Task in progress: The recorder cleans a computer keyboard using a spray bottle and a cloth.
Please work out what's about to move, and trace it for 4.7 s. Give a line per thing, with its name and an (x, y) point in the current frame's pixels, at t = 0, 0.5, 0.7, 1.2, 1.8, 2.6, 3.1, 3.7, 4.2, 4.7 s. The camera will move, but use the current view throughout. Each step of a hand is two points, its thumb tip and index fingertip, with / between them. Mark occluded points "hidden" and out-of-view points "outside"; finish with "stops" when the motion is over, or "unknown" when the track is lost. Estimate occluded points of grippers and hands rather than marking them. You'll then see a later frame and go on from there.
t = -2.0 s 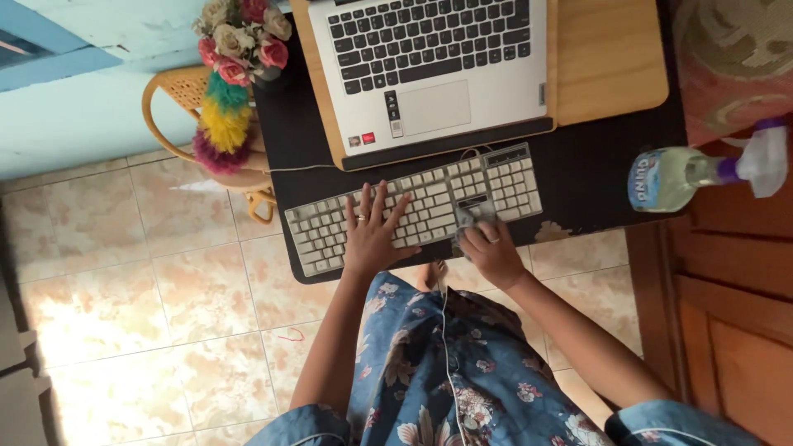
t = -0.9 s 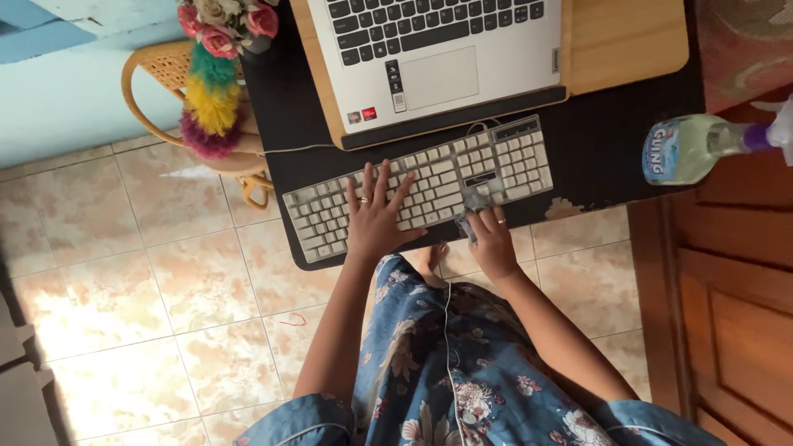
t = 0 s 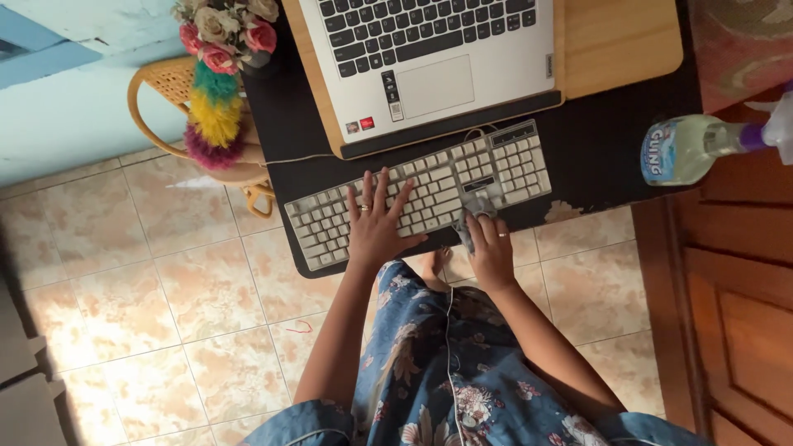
white computer keyboard: (418, 195) (415, 193) (416, 192) (417, 199) (414, 200) (418, 254) (325, 366) outside (267, 366) (275, 347)
grey cloth: (475, 214) (494, 231) (513, 211) (508, 210) (692, 194) (646, 253) (489, 351) (295, 387) (286, 329) (281, 300)
spray bottle with purple nozzle: (706, 145) (706, 145) (706, 145) (706, 145) (708, 149) (655, 228) (492, 317) (316, 342) (307, 304) (294, 271)
left hand: (426, 238)/(409, 178) (425, 235)/(408, 175) (424, 236)/(408, 176) (425, 239)/(409, 180) (421, 241)/(408, 163) (419, 275)/(384, 229) (318, 410)/(309, 379) outside (263, 374)/(261, 370) (273, 353)/(274, 346)
right hand: (469, 237)/(468, 213) (489, 243)/(494, 222) (505, 223)/(515, 206) (500, 224)/(506, 204) (718, 150)/(792, 151) (666, 230)/(692, 215) (491, 326)/(499, 315) (283, 370)/(274, 362) (278, 331)/(270, 322) (270, 299)/(267, 292)

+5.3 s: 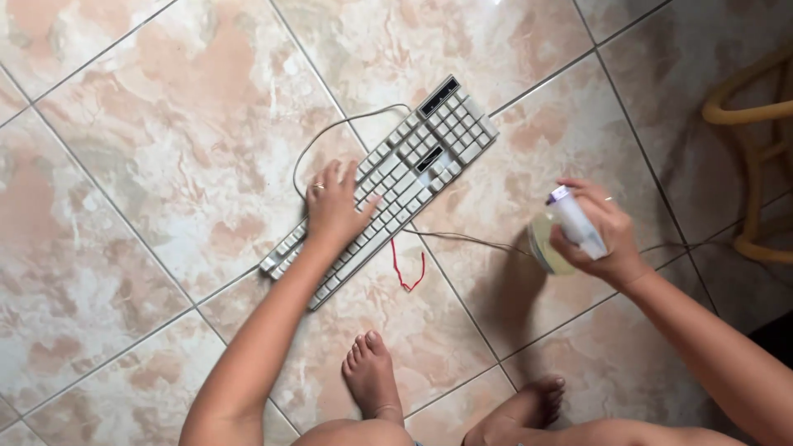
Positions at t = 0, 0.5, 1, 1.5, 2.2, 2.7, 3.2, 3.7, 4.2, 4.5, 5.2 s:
white computer keyboard: (382, 196) (378, 197) (386, 212) (384, 212) (387, 214) (386, 209) (335, 267) outside outside (722, 399) (505, 220)
grey cloth: hidden hidden hidden hidden (616, 241) (599, 337) (621, 362) outside (763, 441) (698, 362) (611, 328)
spray bottle with purple nozzle: (565, 235) (514, 249) (508, 254) (516, 250) (699, 133) stops
left hand: (382, 205)/(354, 166) (395, 243)/(379, 169) (400, 258)/(390, 185) (383, 217)/(362, 174) (396, 258)/(392, 184) (383, 254)/(406, 179) (331, 313)/(370, 244) outside outside (599, 380)/outside (464, 248)/(545, 213)
right hand: (553, 224)/(561, 216) (495, 230)/(490, 215) (486, 241)/(475, 228) (500, 238)/(490, 216) (599, 215)/(647, 193) (580, 340)/(579, 313) (581, 339)/(582, 336) outside (776, 414)/(767, 395) (678, 331)/(677, 318) (583, 337)/(590, 291)

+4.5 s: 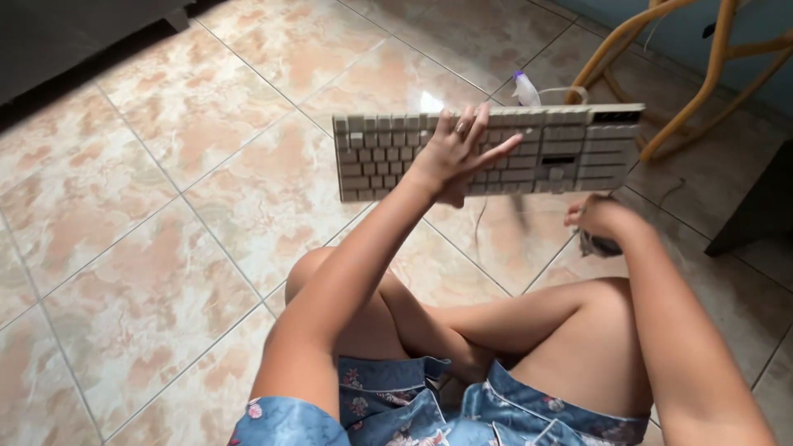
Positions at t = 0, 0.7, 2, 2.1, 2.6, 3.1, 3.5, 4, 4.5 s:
white computer keyboard: (486, 152) (420, 194) (424, 197) stops
grey cloth: (597, 240) (516, 233) (473, 177) (473, 180) (479, 199) (468, 189) (470, 207) (468, 200) (481, 208)
left hand: (454, 200)/(521, 132) (402, 222)/(440, 179) (431, 228)/(449, 176) stops
right hand: (565, 221)/(566, 218) (496, 244)/(497, 222) (463, 191)/(460, 184) (464, 201)/(462, 195) (466, 223)/(470, 217) (463, 207)/(460, 188) (464, 229)/(462, 214) (463, 224)/(460, 203) (489, 208)/(485, 203)

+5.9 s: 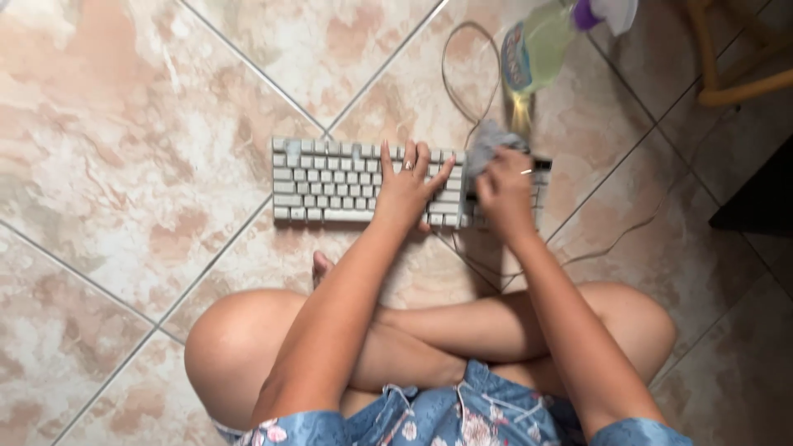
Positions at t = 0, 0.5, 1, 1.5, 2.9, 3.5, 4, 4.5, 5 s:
grey cloth: (493, 146) (491, 146) (487, 138) (483, 136) (526, 141) (522, 159) (525, 149) (528, 169) (591, 199)
left hand: (424, 230)/(455, 155) (426, 230)/(453, 156) (427, 227)/(448, 157) (428, 232)/(451, 157) (450, 239)/(469, 153) (445, 232)/(480, 168) (447, 232)/(480, 170) (450, 229)/(481, 169) (451, 237)/(481, 172)
right hand: (488, 175)/(485, 155) (463, 193)/(468, 168) (468, 180)/(468, 158) (480, 158)/(473, 135) (535, 163)/(544, 143) (509, 227)/(509, 213) (513, 212)/(507, 175) (511, 239)/(503, 199) (633, 200)/(634, 212)

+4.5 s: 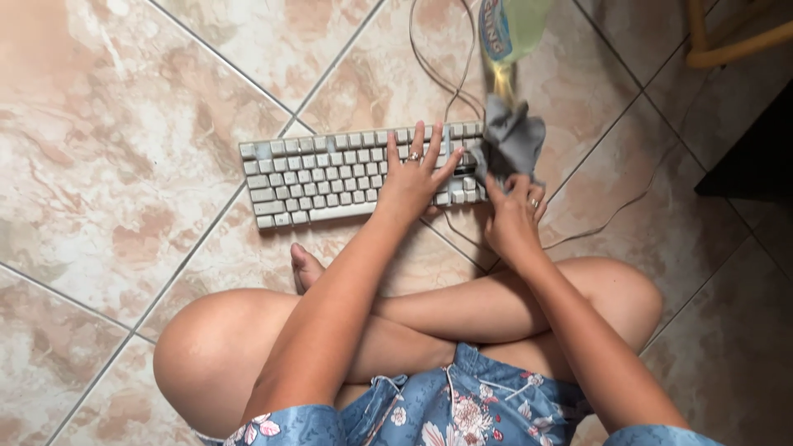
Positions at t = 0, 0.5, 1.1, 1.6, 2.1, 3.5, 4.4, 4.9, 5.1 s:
grey cloth: (512, 145) (576, 173) (568, 151) (568, 149) (568, 151) (561, 146) (561, 155) (559, 160) (560, 167)
right hand: (497, 218)/(487, 177) (619, 172)/(620, 185) (502, 153)/(505, 135) (492, 142)/(493, 127) (495, 149)/(492, 130) (503, 137)/(497, 135) (501, 153)/(502, 146) (499, 150)/(496, 142) (501, 161)/(500, 157)

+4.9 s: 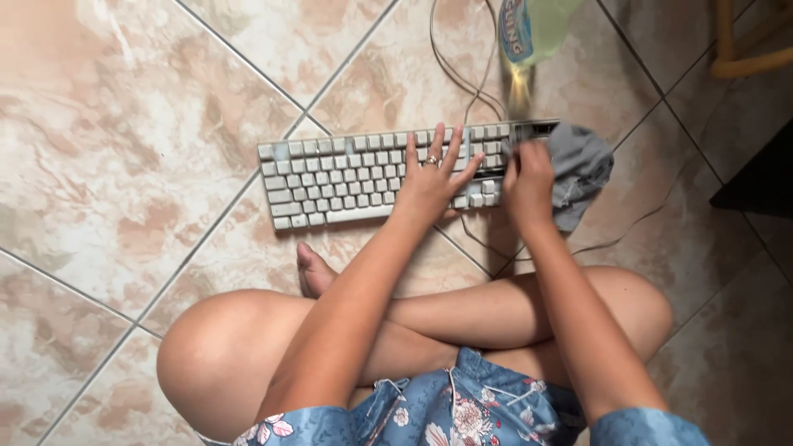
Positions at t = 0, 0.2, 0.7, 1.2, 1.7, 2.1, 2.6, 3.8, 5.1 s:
white computer keyboard: (410, 175) (408, 177) (411, 180) (406, 150) (400, 158) (399, 152) (401, 156) (408, 156) (411, 164)
grey cloth: (575, 167) (576, 174) (583, 173) (574, 175) (573, 174) (563, 186) stops
left hand: (455, 215)/(484, 152) (452, 218)/(484, 154) (476, 219)/(484, 148) (489, 151)/(475, 132) (487, 145)/(473, 128) (490, 148)/(475, 133) (488, 176)/(484, 127) (480, 176)/(480, 132) (469, 169)/(475, 137)
right hand: (513, 154)/(511, 146) (515, 165)/(514, 160) (517, 141)/(519, 128) (509, 169)/(513, 165) (523, 138)/(526, 138) (506, 187)/(507, 183) (504, 163)/(505, 150) (490, 178)/(493, 152) (474, 174)/(490, 141)

